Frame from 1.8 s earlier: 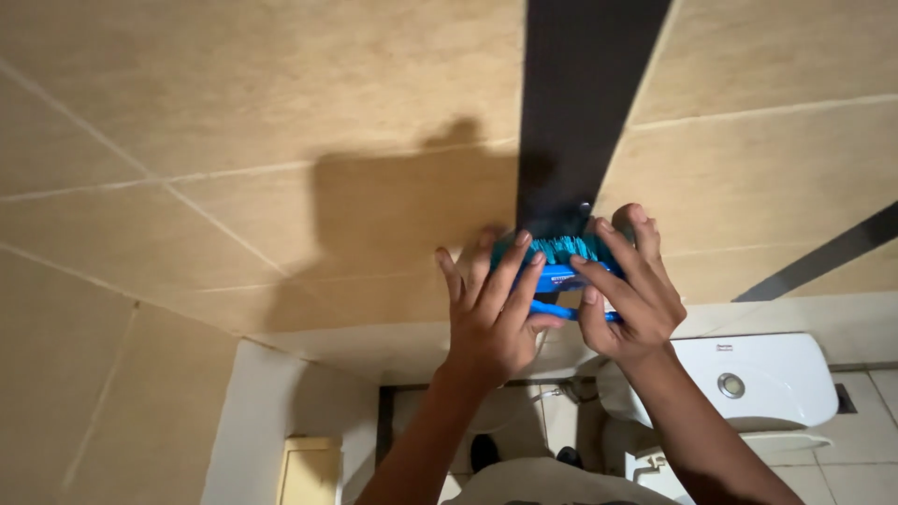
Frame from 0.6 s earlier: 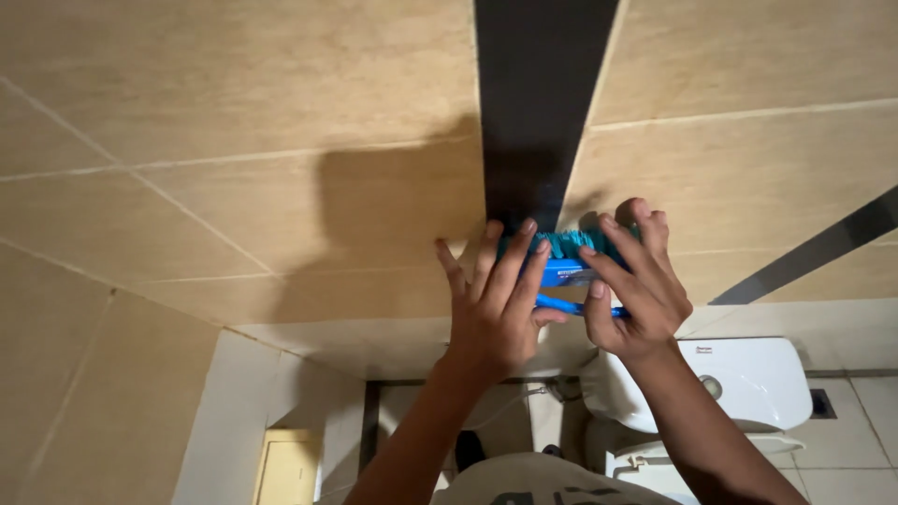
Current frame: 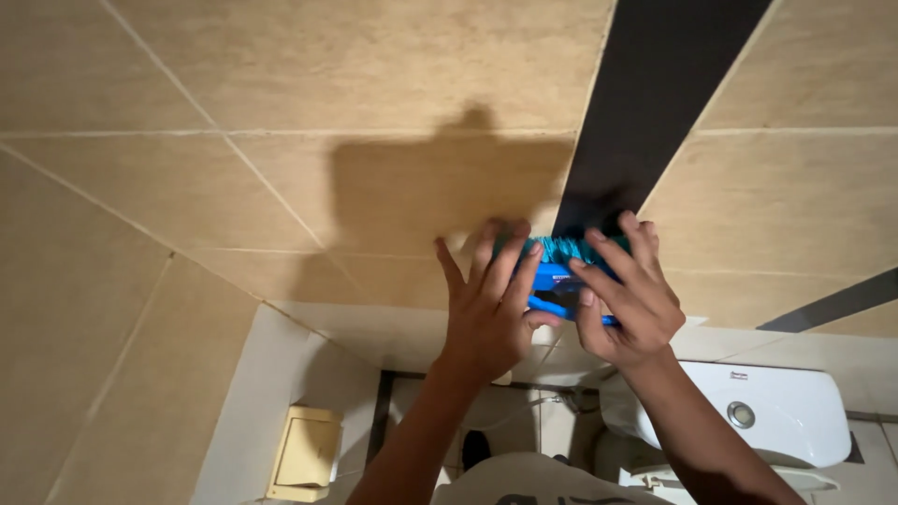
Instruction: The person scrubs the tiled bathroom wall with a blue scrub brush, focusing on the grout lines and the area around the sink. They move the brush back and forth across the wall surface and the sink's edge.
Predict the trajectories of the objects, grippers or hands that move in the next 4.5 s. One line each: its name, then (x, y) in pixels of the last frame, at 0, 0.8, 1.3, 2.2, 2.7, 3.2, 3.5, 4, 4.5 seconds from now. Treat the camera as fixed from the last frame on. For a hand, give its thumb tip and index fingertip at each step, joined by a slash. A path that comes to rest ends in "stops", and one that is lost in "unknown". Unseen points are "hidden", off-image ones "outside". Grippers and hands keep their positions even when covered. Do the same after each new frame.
blue scrub brush with teal bristles: (558, 276) (589, 277) (659, 277) (661, 283) (594, 276) (562, 277) (559, 285) (557, 298) (573, 282)
left hand: (566, 318)/(537, 243) (587, 318)/(560, 242) (651, 317)/(635, 245) (662, 322)/(645, 251) (598, 319)/(579, 247) (566, 318)/(546, 246) (562, 324)/(545, 255) (560, 336)/(541, 271) (577, 324)/(554, 252)
right hand: (594, 280)/(578, 257) (618, 280)/(619, 252) (699, 283)/(702, 250) (708, 288)/(695, 261) (637, 281)/(619, 256) (605, 280)/(587, 258) (597, 292)/(582, 270) (589, 308)/(574, 284) (610, 292)/(591, 270)

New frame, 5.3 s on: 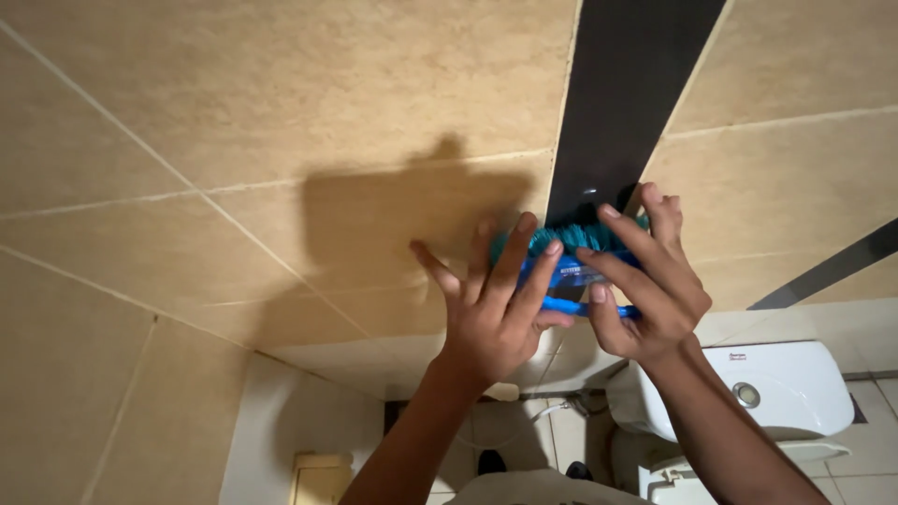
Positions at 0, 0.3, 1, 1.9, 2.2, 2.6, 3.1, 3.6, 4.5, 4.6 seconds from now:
blue scrub brush with teal bristles: (567, 268) (555, 279) (539, 304) (562, 278) (567, 271) (599, 268) (678, 262) (732, 262) (583, 279) (564, 282)
left hand: (578, 317)/(555, 243) (560, 318)/(540, 252) (506, 302)/(519, 274) (510, 281)/(534, 243) (513, 277)/(526, 236) (543, 273)/(571, 233) (616, 279)/(667, 236) (685, 272)/(718, 226) (549, 280)/(561, 246) (530, 281)/(540, 247)
right hand: (604, 274)/(587, 249) (592, 280)/(574, 258) (557, 336)/(547, 298) (561, 292)/(575, 258) (560, 340)/(583, 249) (622, 290)/(618, 246) (717, 288)/(714, 229) (782, 290)/(766, 235) (605, 292)/(595, 255) (585, 295)/(577, 257)

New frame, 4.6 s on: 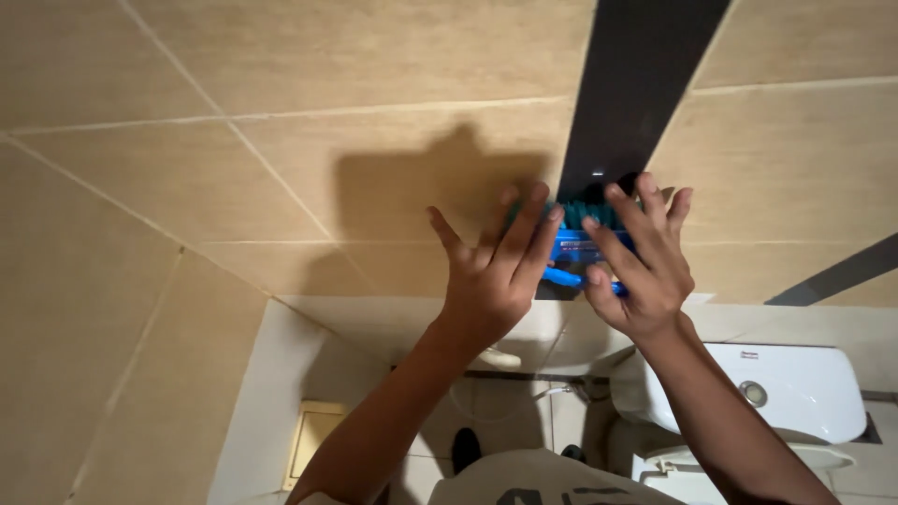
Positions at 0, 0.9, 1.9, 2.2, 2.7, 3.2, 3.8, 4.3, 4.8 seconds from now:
blue scrub brush with teal bristles: (574, 244) (582, 246) (692, 249) (665, 248) (579, 248) (541, 247) (546, 270) (549, 275) (555, 255)
left hand: (539, 242)/(553, 207) (539, 250)/(562, 212) (634, 254)/(679, 215) (613, 255)/(647, 214) (537, 252)/(555, 210) (500, 251)/(517, 210) (514, 271)/(519, 231) (516, 278)/(517, 240) (514, 257)/(525, 217)
right hand: (592, 257)/(589, 221) (602, 259)/(599, 221) (723, 260)/(717, 221) (697, 260)/(688, 221) (601, 257)/(594, 225) (562, 255)/(557, 220) (566, 280)/(564, 246) (565, 285)/(566, 252) (578, 265)/(578, 226)

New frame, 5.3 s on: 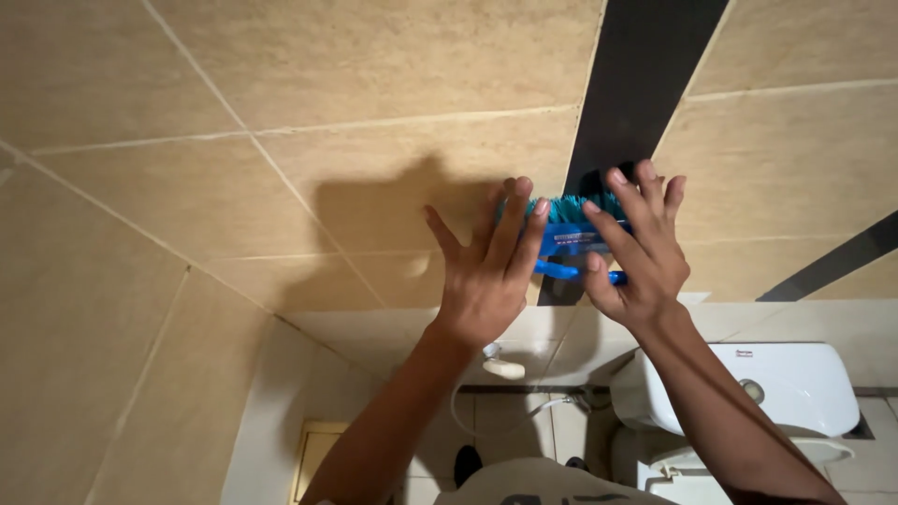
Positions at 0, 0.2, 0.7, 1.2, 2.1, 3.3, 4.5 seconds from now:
blue scrub brush with teal bristles: (568, 236) (567, 237) (568, 256) (565, 274) (583, 253) (711, 248) (516, 260)
left hand: (517, 247)/(540, 201) (516, 249)/(541, 202) (525, 260)/(540, 223) (528, 277)/(537, 242) (533, 261)/(554, 218) (652, 260)/(697, 216) (472, 267)/(488, 226)
right hand: (594, 244)/(590, 204) (592, 245)/(590, 207) (591, 262)/(587, 227) (585, 282)/(582, 249) (607, 261)/(607, 224) (754, 251)/(748, 211) (543, 266)/(538, 230)

